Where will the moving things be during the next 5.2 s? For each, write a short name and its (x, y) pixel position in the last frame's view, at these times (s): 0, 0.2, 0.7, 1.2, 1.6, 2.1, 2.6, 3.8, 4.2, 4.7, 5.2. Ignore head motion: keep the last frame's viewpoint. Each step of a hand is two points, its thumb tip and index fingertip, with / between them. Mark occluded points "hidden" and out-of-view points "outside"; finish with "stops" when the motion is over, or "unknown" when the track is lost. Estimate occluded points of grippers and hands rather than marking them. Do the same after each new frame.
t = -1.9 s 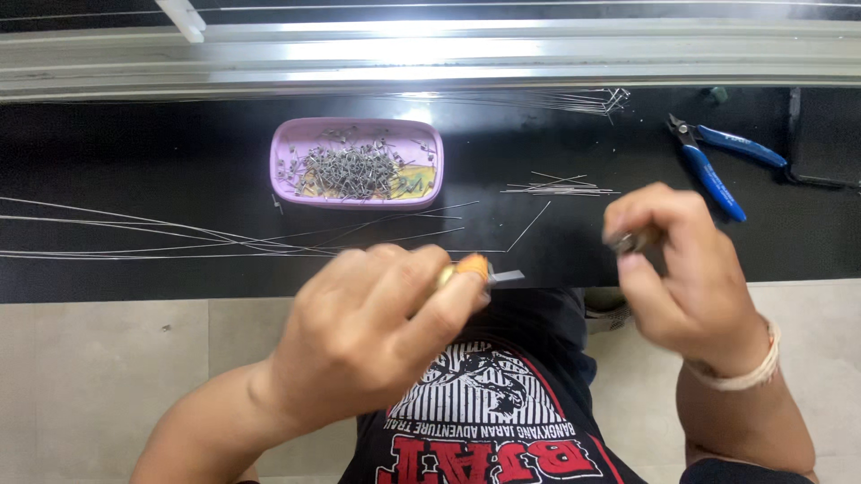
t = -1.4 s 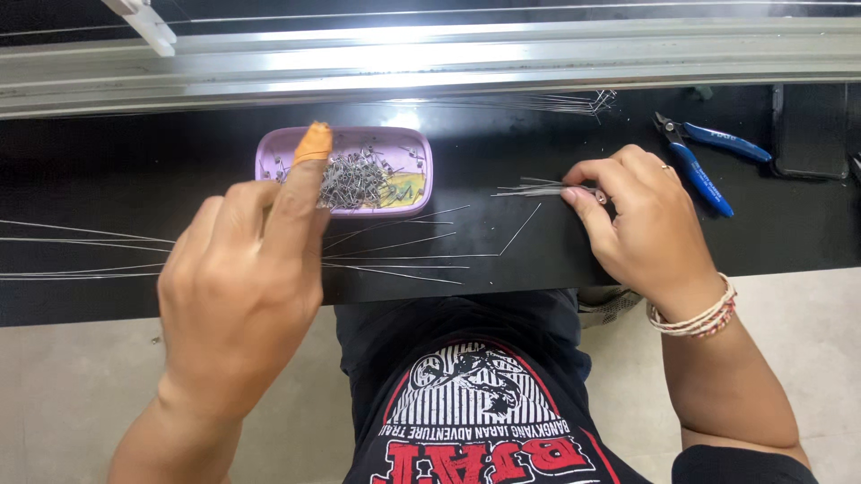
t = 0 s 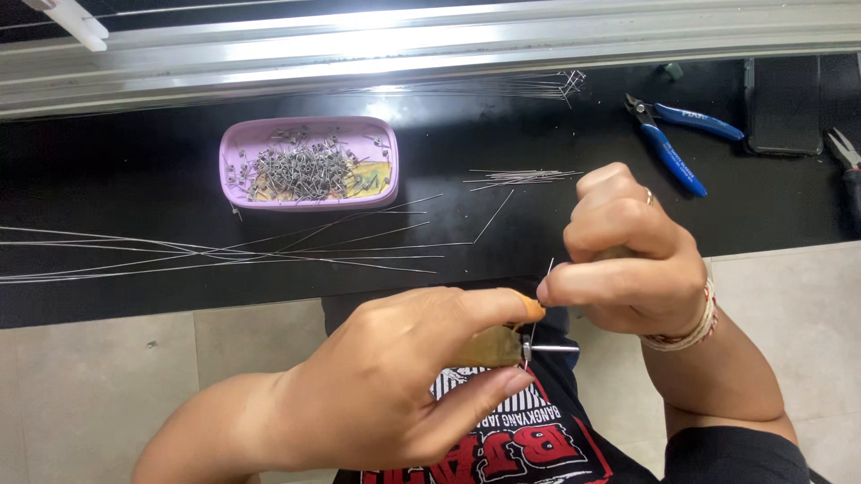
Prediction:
wooden-handled tool with metal pin: (490, 347) (502, 358) (511, 363) (513, 355) (513, 351) hidden hidden (480, 309) (338, 246) (332, 263) (429, 316)
wooden winding tool with metal collar: (616, 254) (611, 258) (609, 259) (602, 334) (584, 353) (560, 351) (547, 318) (546, 299) (594, 197) (596, 193) (614, 219)
short thin wire piece: (538, 312) (540, 309) (539, 313) (521, 304) (515, 303) hidden hidden (496, 294) hidden hidden hidden
left hand: (525, 385)/(531, 311) (529, 382)/(531, 333) (530, 376)/(533, 335) (514, 362)/(503, 342) (514, 371)/(510, 320) (509, 364)/(506, 318) (485, 316)/(479, 312) (465, 305)/(468, 293) (346, 245)/(378, 231) (366, 265)/(345, 198) (467, 337)/(463, 271)
right hand: (565, 276)/(541, 291) (565, 278)/(540, 296) (565, 284)/(539, 300) (590, 348)/(620, 339) (576, 370)/(579, 322) (589, 402)/(556, 331) (567, 356)/(540, 348) (545, 326)/(548, 260) (557, 204)/(555, 172) (563, 171)/(556, 178) (564, 187)/(558, 202)

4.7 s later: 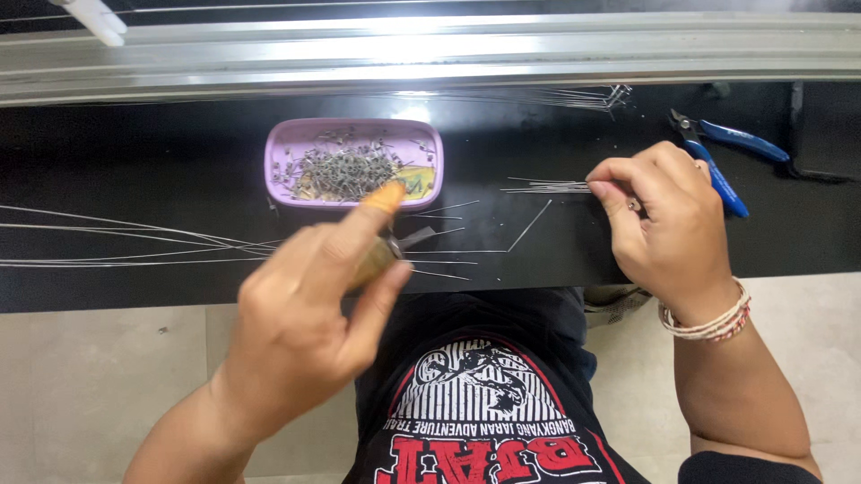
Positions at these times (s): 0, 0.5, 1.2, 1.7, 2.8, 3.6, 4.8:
wooden-handled tool with metal pin: (373, 259) (468, 320) (551, 392) (550, 366) (511, 334) (521, 323) (299, 213)
wooden winding tool with metal collar: (635, 204) (657, 233) (645, 305) (634, 365) (586, 340) (597, 330) (616, 199)
short thin wire piece: hidden (570, 230) (585, 338) (557, 319) (543, 293) hidden hidden
left hand: (404, 264)/(392, 196) (505, 344)/(506, 277) (571, 408)/(587, 365) (554, 384)/(553, 333) (536, 332)/(544, 326) (553, 330)/(548, 319) (286, 210)/(353, 163)
right hand: (601, 179)/(594, 186) (607, 196)/(600, 212) (617, 301)/(583, 315) (612, 385)/(619, 333) (569, 398)/(580, 314) (647, 354)/(577, 308) (582, 203)/(582, 178)

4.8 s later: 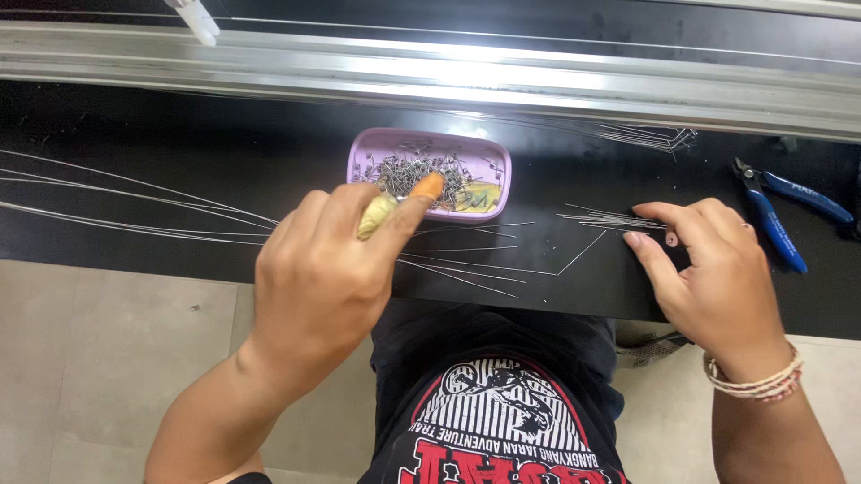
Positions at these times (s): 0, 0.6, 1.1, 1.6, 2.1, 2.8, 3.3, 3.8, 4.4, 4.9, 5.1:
wooden-handled tool with metal pin: (378, 214) (480, 286) (538, 338) (596, 401) (617, 404) (609, 378) (593, 375) (614, 376) (592, 358) (574, 345) (568, 340)
wooden winding tool with metal collar: (671, 238) (669, 233) (724, 288) hidden hidden hidden (642, 384) (655, 387) (627, 354) (636, 358) (637, 356)
short thin wire piece: hidden hidden (631, 280) (635, 370) (628, 361) (618, 335) (606, 329) (602, 346) (597, 368) hidden hidden
left hand: (366, 210)/(433, 175) (505, 298)/(506, 238) (569, 372)/(583, 302) (610, 423)/(638, 378) (615, 403)/(624, 381) (607, 391)/(611, 352) (606, 392)/(611, 353) (612, 384)/(617, 343) (583, 343)/(585, 339) (593, 348)/(596, 327) (588, 341)/(603, 333)
right hand: (635, 238)/(638, 214) (639, 223)/(634, 215) (674, 245)/(670, 259) (687, 321)/(640, 334) (650, 336)/(639, 330) (677, 428)/(665, 375) (624, 415)/(655, 398) (687, 442)/(637, 366) (649, 381)/(623, 365) (657, 384)/(632, 331) (673, 397)/(611, 320)

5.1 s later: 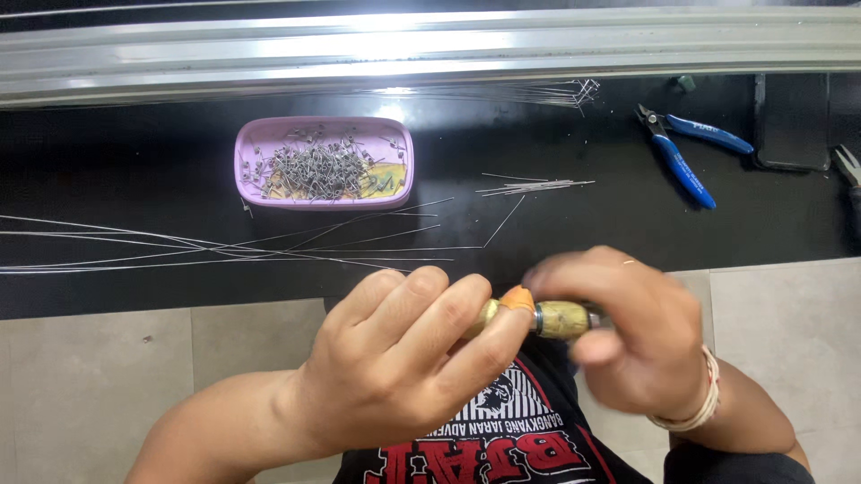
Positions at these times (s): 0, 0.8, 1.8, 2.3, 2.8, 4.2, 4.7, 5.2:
wooden-handled tool with metal pin: (484, 316) (369, 258) (471, 332) (527, 374) (538, 366) (490, 319) (491, 318) (505, 318)
wooden winding tool with metal collar: (561, 319) (600, 202) hidden hidden (630, 321) (565, 321) (569, 324) (560, 312)
short thin wire piece: hidden hidden (567, 275) (569, 312) (547, 311) hidden hidden (518, 304)
left hand: (502, 314)/(519, 302) (387, 255)/(409, 248) (506, 370)/(512, 293) (550, 395)/(564, 349) (534, 377)/(534, 340) (525, 320)/(518, 309) (514, 313)/(519, 311) (493, 316)/(492, 302)
right hand: (592, 355)/(538, 286) (571, 217)/(566, 183) (601, 228)/(579, 261) (565, 296)/(570, 316) (597, 329)/(656, 334) (618, 334)/(548, 318) (626, 337)/(553, 317) (565, 340)/(563, 282)

